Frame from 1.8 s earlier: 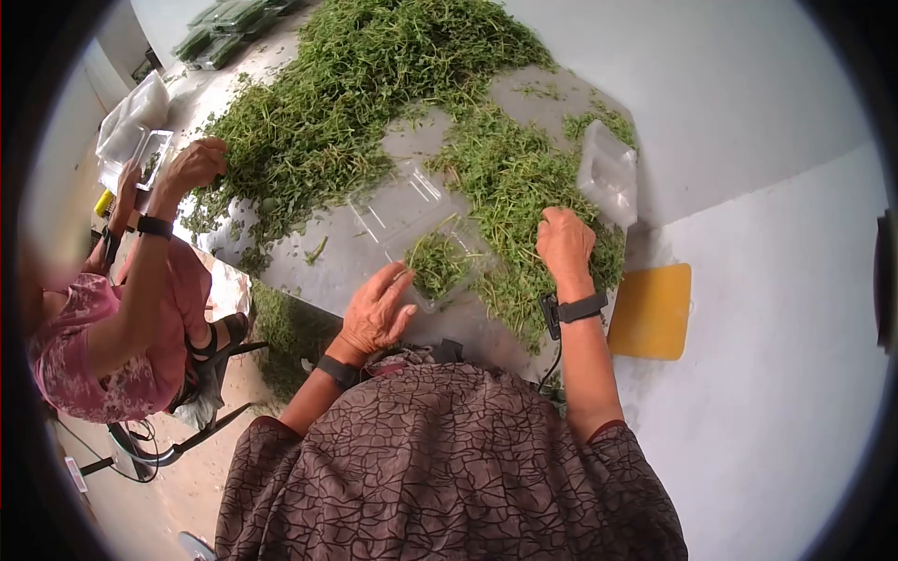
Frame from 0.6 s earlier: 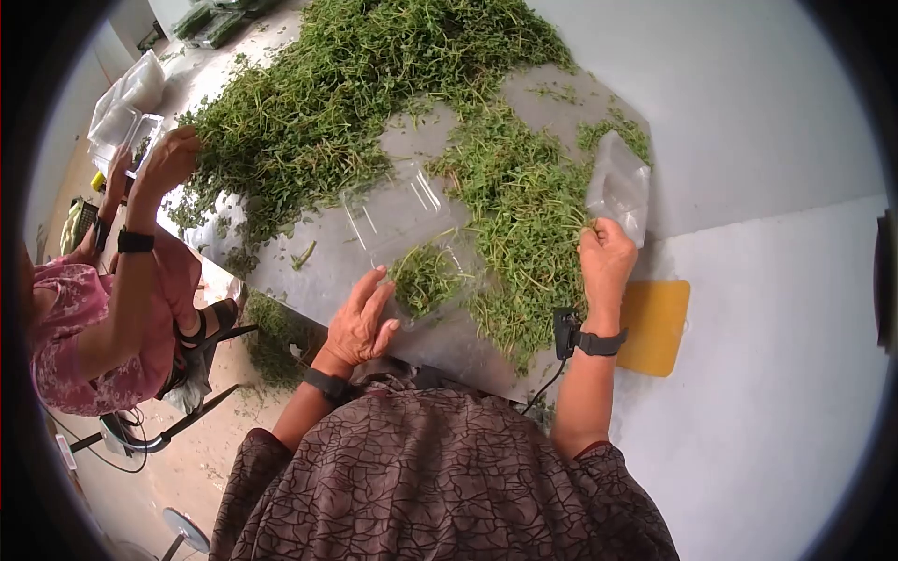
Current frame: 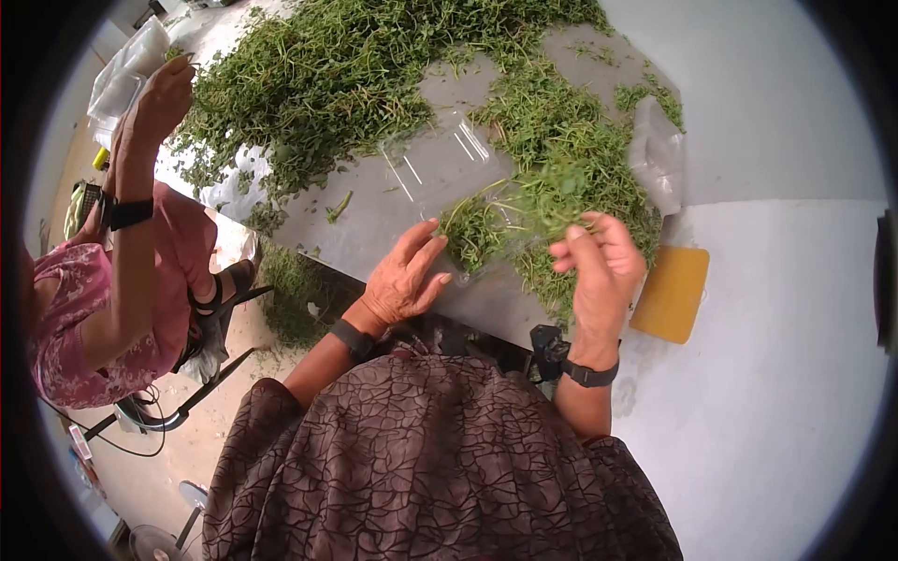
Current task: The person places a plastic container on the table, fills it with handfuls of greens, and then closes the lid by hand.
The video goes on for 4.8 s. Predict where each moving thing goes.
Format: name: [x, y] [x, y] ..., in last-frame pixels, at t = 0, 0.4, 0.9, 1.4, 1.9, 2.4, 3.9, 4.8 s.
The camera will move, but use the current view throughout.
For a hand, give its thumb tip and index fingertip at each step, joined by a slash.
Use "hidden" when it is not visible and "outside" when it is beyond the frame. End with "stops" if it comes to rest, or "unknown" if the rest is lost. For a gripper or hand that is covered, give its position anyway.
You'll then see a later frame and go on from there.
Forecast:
handful of leafy greens: [553, 199] [486, 234] hidden hidden hidden hidden hidden hidden
left hand: [443, 277]/[443, 239] [443, 279]/[444, 240] [443, 282]/[449, 249] [439, 279]/[449, 248] [430, 285]/[435, 252] [425, 276]/[420, 242] stops
right hand: [574, 226]/[573, 214] [533, 254]/[537, 245] [475, 278]/[476, 258] [489, 270]/[495, 244] [458, 288]/[464, 268] [577, 258]/[596, 239] [513, 258]/[522, 248] [494, 276]/[502, 254]

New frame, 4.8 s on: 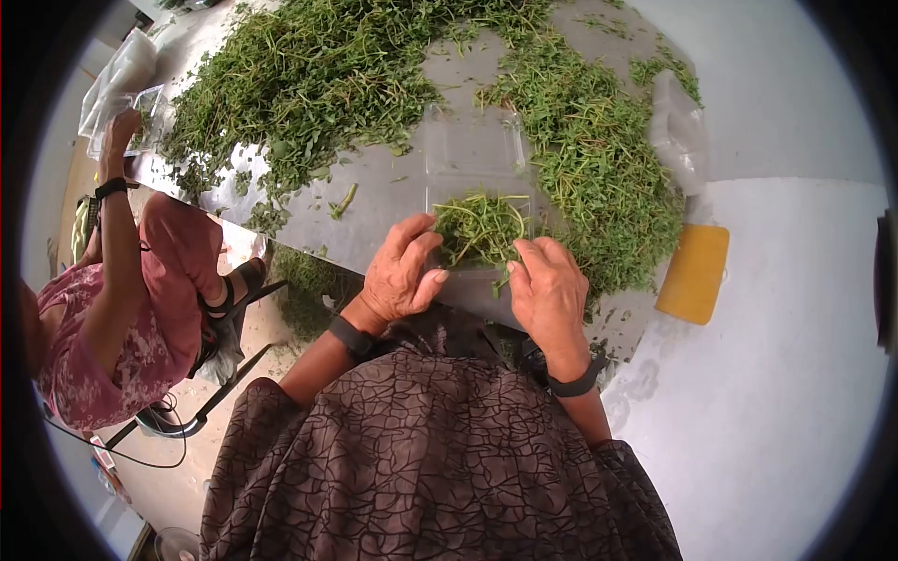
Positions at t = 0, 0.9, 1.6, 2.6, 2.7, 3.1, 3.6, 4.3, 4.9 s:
handful of leafy greens: hidden hidden hidden hidden [593, 188] [617, 200] [636, 211] [491, 227] hidden
right hand: [514, 268]/[523, 244] [521, 273]/[526, 252] [489, 260]/[503, 241] [563, 219]/[582, 196] [569, 215]/[580, 200] [622, 220]/[628, 207] [645, 224]/[646, 210] [552, 243]/[553, 221] [471, 272]/[472, 260]

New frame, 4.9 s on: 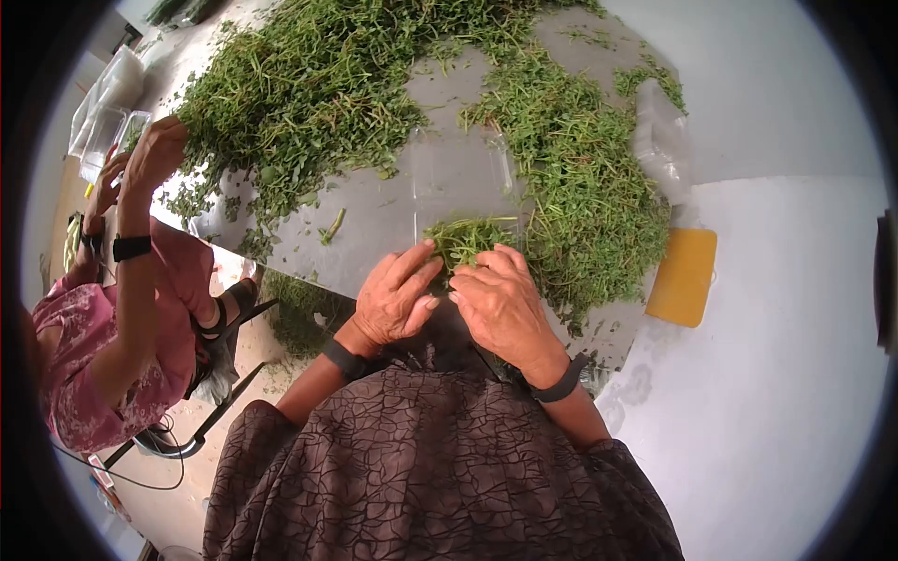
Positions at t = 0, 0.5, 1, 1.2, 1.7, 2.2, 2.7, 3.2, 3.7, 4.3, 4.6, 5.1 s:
handful of leafy greens: hidden hidden [600, 167] [611, 176] [488, 236] [466, 248] hidden hidden hidden hidden hidden hidden
left hand: [433, 298]/[436, 260] [435, 299]/[431, 255] [433, 299]/[428, 256] [433, 297]/[429, 256] [434, 299]/[419, 252] [434, 299]/[418, 253] [434, 299]/[428, 256] [436, 300]/[426, 255] [433, 298]/[425, 251] [436, 299]/[433, 257] stops
right hand: [459, 295]/[460, 283] [580, 198]/[592, 169] [605, 177]/[608, 168] [624, 185]/[629, 176] [536, 248]/[538, 223] [482, 292]/[476, 267] [460, 268]/[446, 244] [454, 262]/[437, 240] [498, 256]/[482, 229] [458, 250]/[437, 219] [453, 253]/[430, 225] [518, 250]/[503, 219]

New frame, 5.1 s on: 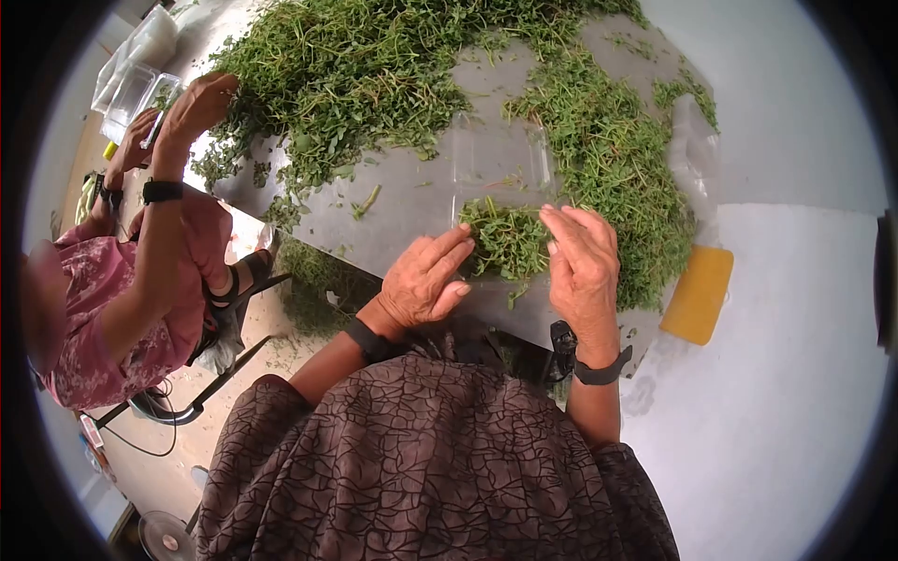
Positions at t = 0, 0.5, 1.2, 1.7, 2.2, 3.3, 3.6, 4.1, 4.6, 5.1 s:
clear plastic clamshell container: [505, 198] [503, 205] [504, 209] [506, 212] [506, 213] [505, 210] [509, 216] [519, 210] stops
left hand: [466, 285]/[468, 242] [462, 288]/[460, 235] [479, 298]/[482, 249] [490, 302]/[489, 251] [493, 297]/[487, 257] [493, 300]/[489, 256] [487, 299]/[485, 244] [482, 294]/[477, 234] [476, 283]/[468, 227] [477, 279]/[465, 226]
right hand: [555, 245]/[545, 213] [541, 266]/[537, 243] [494, 296]/[484, 276] [511, 279]/[510, 255] [536, 257]/[540, 229] [528, 252]/[534, 236] [527, 246]/[531, 225] [584, 237]/[585, 218] [651, 217]/[655, 205] [701, 222]/[702, 212]

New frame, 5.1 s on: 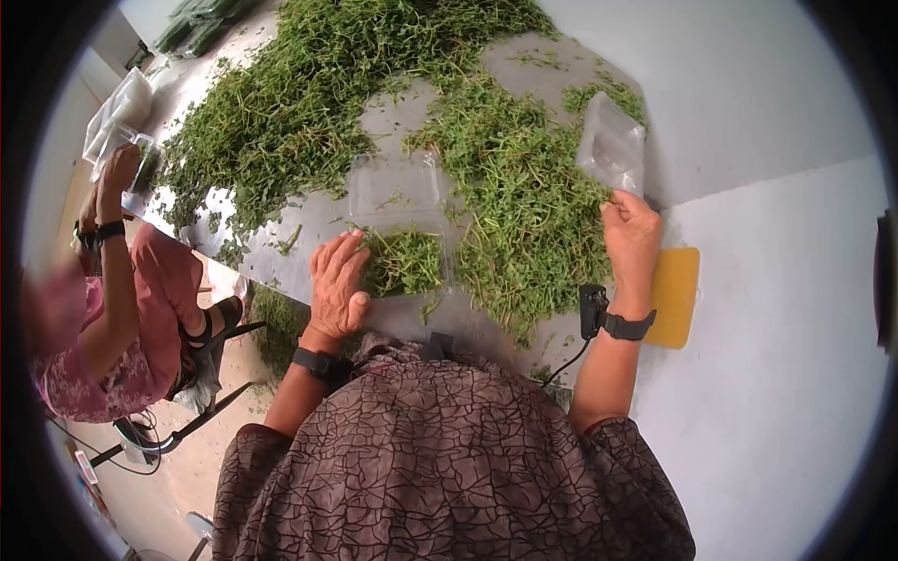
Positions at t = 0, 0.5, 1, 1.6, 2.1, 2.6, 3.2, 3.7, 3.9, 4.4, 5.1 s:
clear plastic clamshell container: [400, 226] [399, 223] [394, 223] [388, 224] [382, 222] [388, 225] [406, 229] [410, 227] [411, 233] [408, 237] [403, 232]
leafy green sprigs: hidden hidden [555, 202] [543, 206] [409, 246] hidden hidden hidden hidden hidden hidden
left hand: [369, 292]/[364, 249] [368, 290]/[363, 249] [371, 292]/[363, 253] [367, 293]/[364, 251] [358, 290]/[358, 247] [368, 296]/[368, 261] [405, 292]/[403, 253] [417, 289]/[416, 257] [414, 293]/[413, 258] [349, 286]/[351, 256] [342, 276]/[348, 258]
right hand: [607, 207]/[609, 196] [530, 222]/[545, 190] [560, 207]/[568, 208] [535, 215]/[528, 199] [444, 253]/[444, 230] [412, 279]/[407, 263] [518, 287]/[519, 266] [536, 275]/[546, 269] [542, 265]/[545, 273] [518, 297]/[526, 293] [533, 269]/[534, 263]

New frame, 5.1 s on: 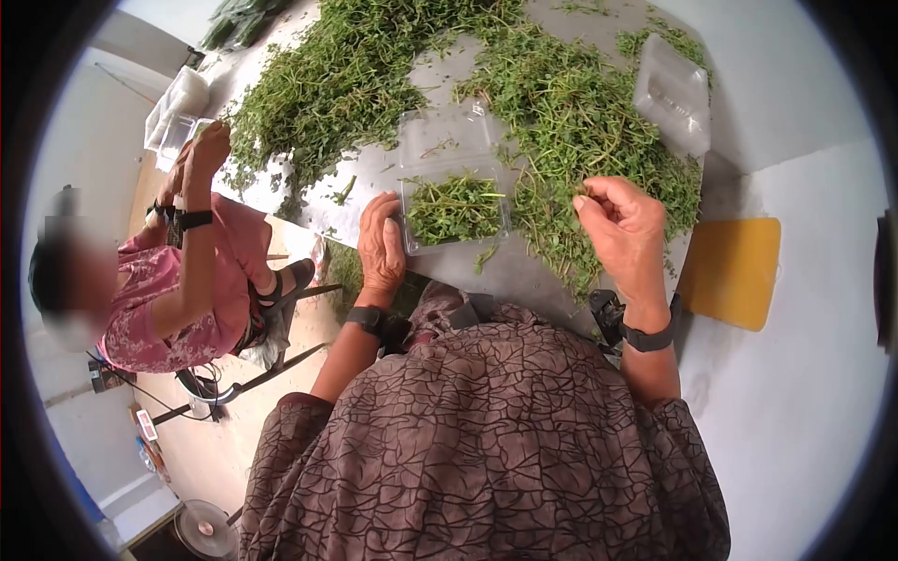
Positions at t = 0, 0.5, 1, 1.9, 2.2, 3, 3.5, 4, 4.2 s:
leafy green sprigs: hidden hidden [570, 201] [564, 193] [488, 187] [459, 202] hidden hidden hidden
right hand: [579, 201]/[581, 195] [551, 202]/[560, 191] [571, 209]/[578, 217] [566, 199]/[570, 206] [495, 186]/[493, 179] [556, 264]/[571, 262] [634, 208]/[650, 218] [655, 187]/[653, 190] [647, 184]/[643, 185]

